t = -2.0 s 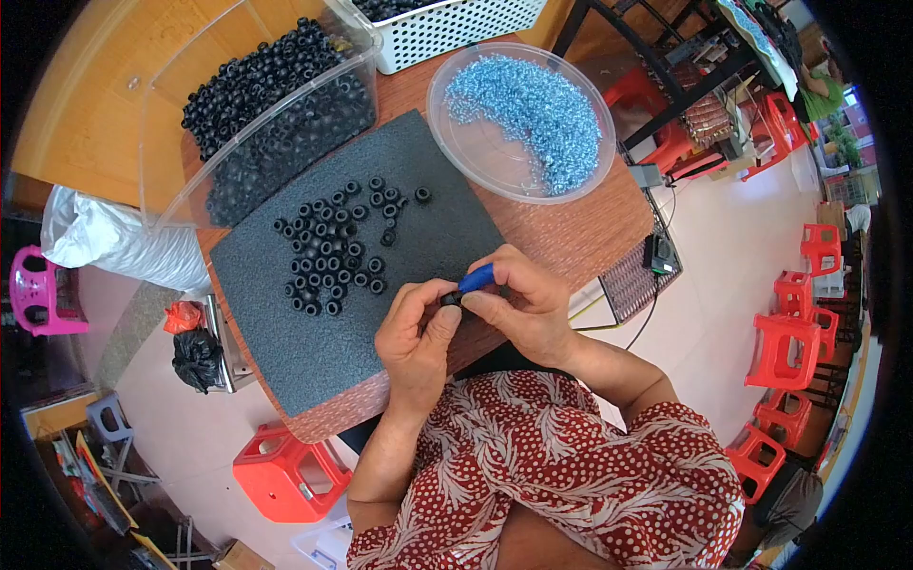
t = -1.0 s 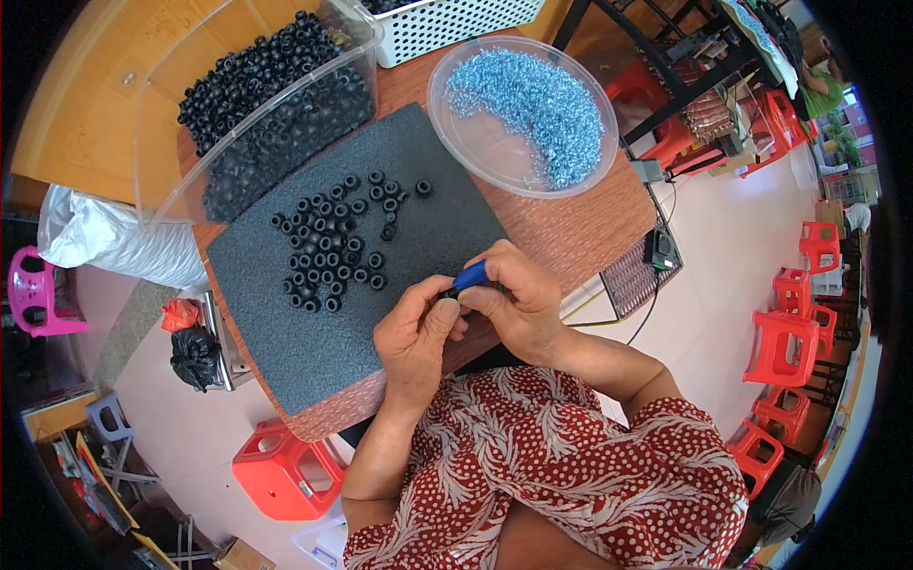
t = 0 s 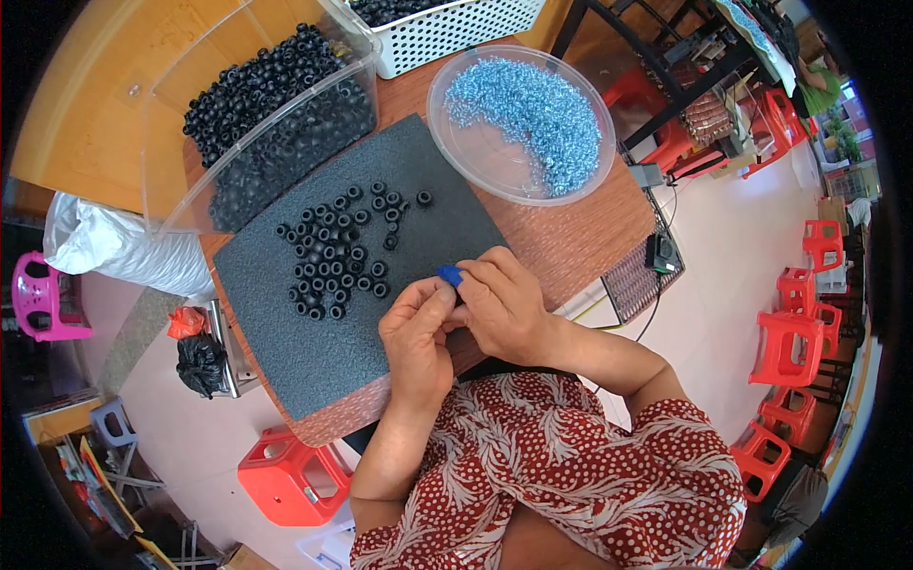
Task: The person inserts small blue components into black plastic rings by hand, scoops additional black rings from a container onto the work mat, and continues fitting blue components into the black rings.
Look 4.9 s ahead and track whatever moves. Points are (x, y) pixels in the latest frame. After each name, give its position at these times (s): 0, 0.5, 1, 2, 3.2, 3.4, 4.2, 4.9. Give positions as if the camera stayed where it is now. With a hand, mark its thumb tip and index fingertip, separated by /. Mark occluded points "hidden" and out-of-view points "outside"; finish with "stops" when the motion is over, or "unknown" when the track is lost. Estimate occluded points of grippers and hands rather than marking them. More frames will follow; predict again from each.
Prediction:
left hand: (439, 289)/(448, 282) (442, 295)/(460, 283) (437, 295)/(453, 284) (435, 295)/(450, 285) (453, 303)/(465, 297) (459, 305)/(468, 301) (415, 271)/(413, 250) (488, 305)/(468, 280)
right hand: (456, 304)/(460, 273) (452, 309)/(458, 272) (457, 307)/(453, 277) (458, 308)/(471, 291) (475, 312)/(475, 292) (478, 314)/(483, 303) (454, 11)/(474, 5) (483, 282)/(482, 305)

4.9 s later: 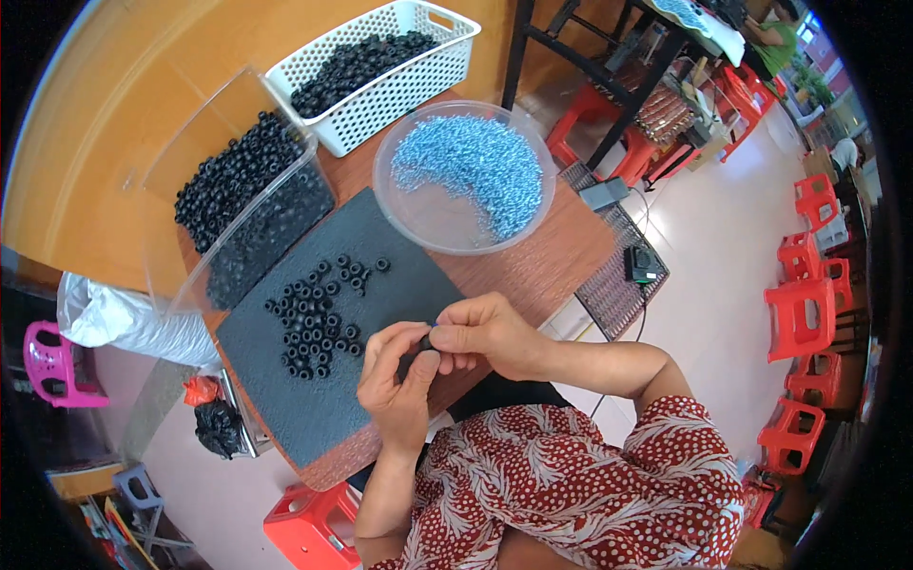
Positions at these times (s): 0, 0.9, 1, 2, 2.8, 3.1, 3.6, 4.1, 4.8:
black plastic ring: (427, 342) (429, 349) (429, 350) (414, 338) (406, 342) (402, 351) stops
left hand: (443, 351)/(424, 332) (433, 351)/(427, 338) (433, 351)/(428, 338) (416, 344)/(413, 326) (405, 346)/(405, 330) (397, 356)/(402, 338) stops
right hand: (434, 333)/(439, 352) (463, 237)/(463, 226) (460, 233)/(459, 222) (419, 332)/(422, 320) (427, 335)/(420, 325) (392, 298)/(381, 288) (400, 297)/(391, 289) (401, 298)/(394, 288) (422, 314)/(418, 305)

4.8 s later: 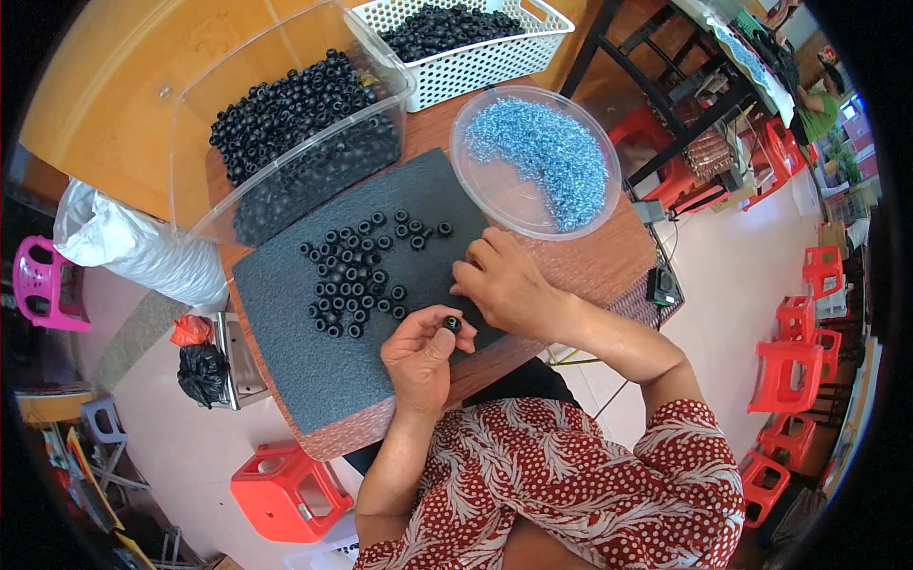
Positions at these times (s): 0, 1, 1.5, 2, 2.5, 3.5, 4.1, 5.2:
black plastic ring: (451, 325) (456, 317) (466, 317) (471, 322) (475, 318) (481, 310) (470, 317) hidden
left hand: (449, 330)/(452, 311) (453, 324)/(455, 306) (460, 324)/(462, 307) (466, 323)/(473, 308) (464, 318)/(470, 309) (463, 310)/(474, 301) (463, 315)/(478, 306) (428, 281)/(430, 261)
right hand: (471, 288)/(471, 278) (480, 309)/(479, 297) (480, 313)/(478, 301) (482, 318)/(482, 306) (482, 327)/(484, 312) (481, 318)/(484, 287) (481, 331)/(477, 300) (518, 32)/(529, 28)

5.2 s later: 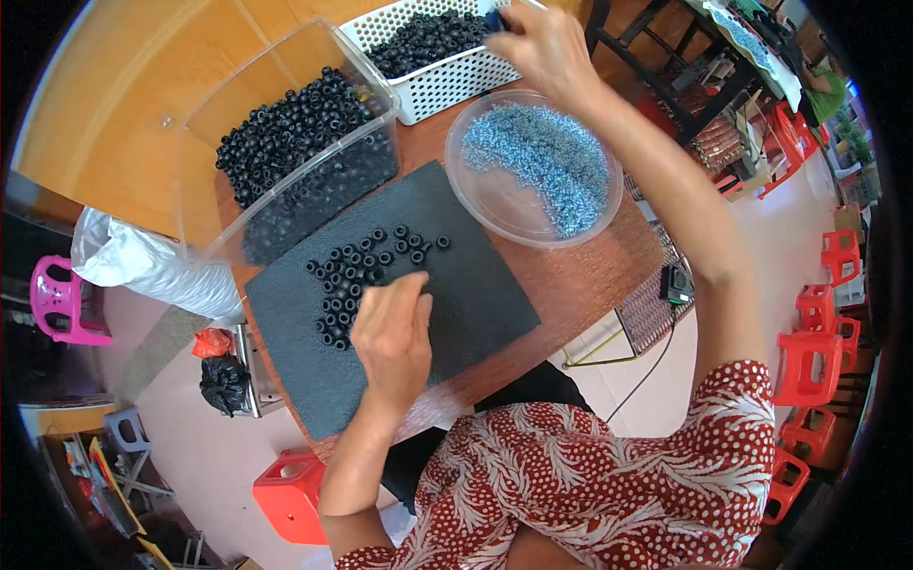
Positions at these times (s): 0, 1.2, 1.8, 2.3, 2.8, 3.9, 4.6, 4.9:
black plastic ring: (442, 242) (442, 242) (442, 242) (442, 242) hidden (460, 316) (470, 325) (473, 329)
left hand: (428, 295)/(428, 277) (439, 272)/(445, 266) (406, 273)/(415, 262) (395, 312)/(394, 307) (452, 260)/(453, 256) (452, 317)/(452, 298) (472, 332)/(454, 306) (476, 335)/(458, 309)
right hand: (501, 38)/(513, 32) (527, 195)/(525, 188) (511, 198)/(514, 193) (482, 200)/(488, 194) (518, 199)/(520, 197) (485, 311)/(492, 303) (483, 315)/(485, 311) (480, 320)/(481, 306)

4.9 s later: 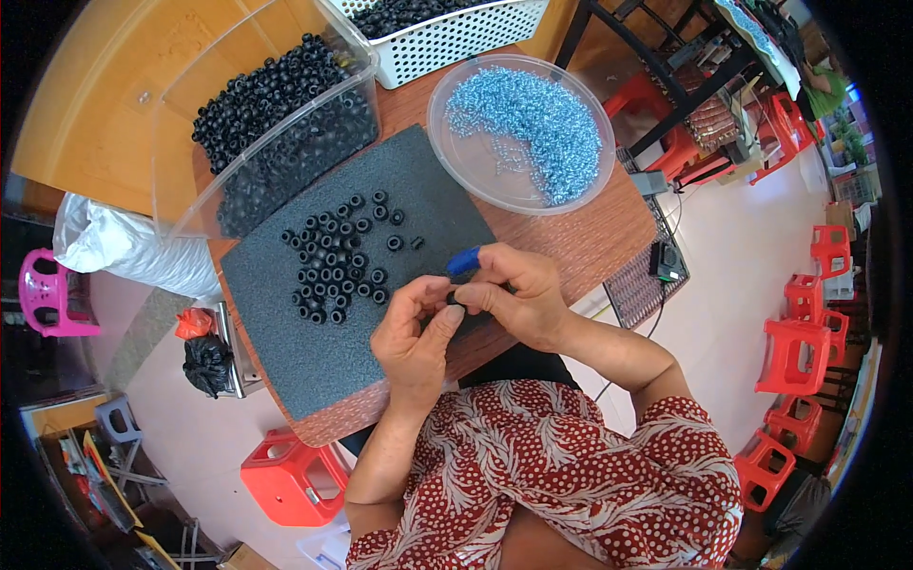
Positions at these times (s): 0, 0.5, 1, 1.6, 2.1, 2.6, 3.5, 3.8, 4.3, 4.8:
black plastic ring: (455, 299) (458, 294) (452, 296) (447, 292) (448, 296) (446, 306) (462, 288) (465, 278) (449, 280) (431, 281)
left hand: (459, 307)/(440, 279) (459, 301)/(440, 275) (452, 298)/(437, 271) (448, 298)/(440, 272) (455, 301)/(447, 280) (449, 308)/(448, 287) (460, 288)/(457, 264) (461, 276)/(459, 259) (449, 270)/(445, 252) (429, 285)/(428, 268)
right hand: (463, 290)/(465, 276) (474, 278)/(473, 277) (467, 304)/(465, 288) (472, 304)/(471, 288) (472, 307)/(469, 296) (436, 243)/(435, 230) (482, 261)/(483, 248) (494, 258)/(493, 246) (466, 283)/(475, 274) (451, 300)/(453, 281)

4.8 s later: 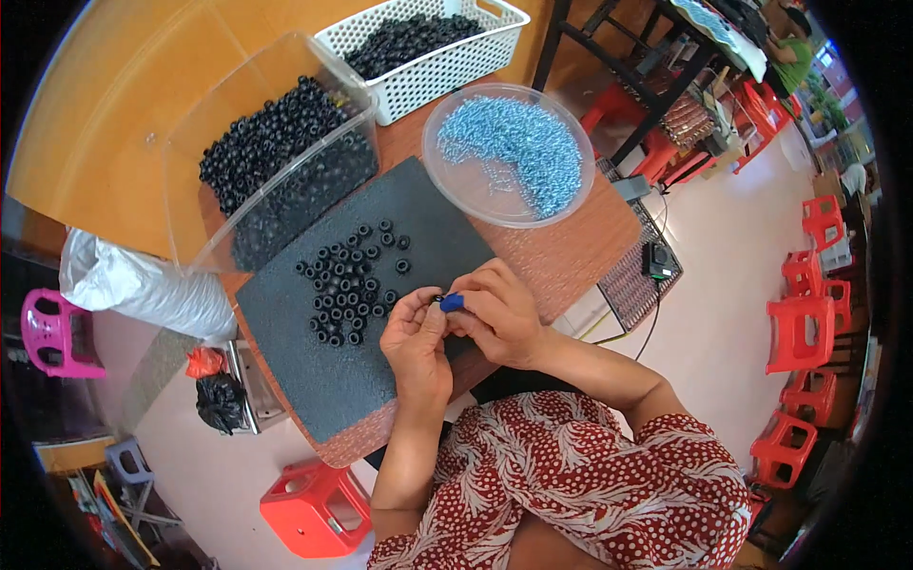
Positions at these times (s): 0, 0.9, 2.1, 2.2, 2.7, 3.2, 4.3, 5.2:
black plastic ring: (438, 301) (449, 313) (458, 322) (460, 320) (456, 321) (455, 321) hidden hidden
left hand: (436, 305)/(433, 290) (456, 320)/(444, 303) (462, 327)/(453, 310) (466, 328)/(457, 310) (462, 326)/(457, 309) (459, 323)/(458, 307) (450, 310)/(459, 306) (450, 313)/(467, 308)
right hand: (458, 316)/(458, 299) (465, 311)/(462, 299) (476, 319)/(475, 304) (476, 321)/(474, 310) (475, 320)/(477, 310) (473, 314)/(478, 303) (469, 328)/(465, 299) (466, 333)/(462, 306)

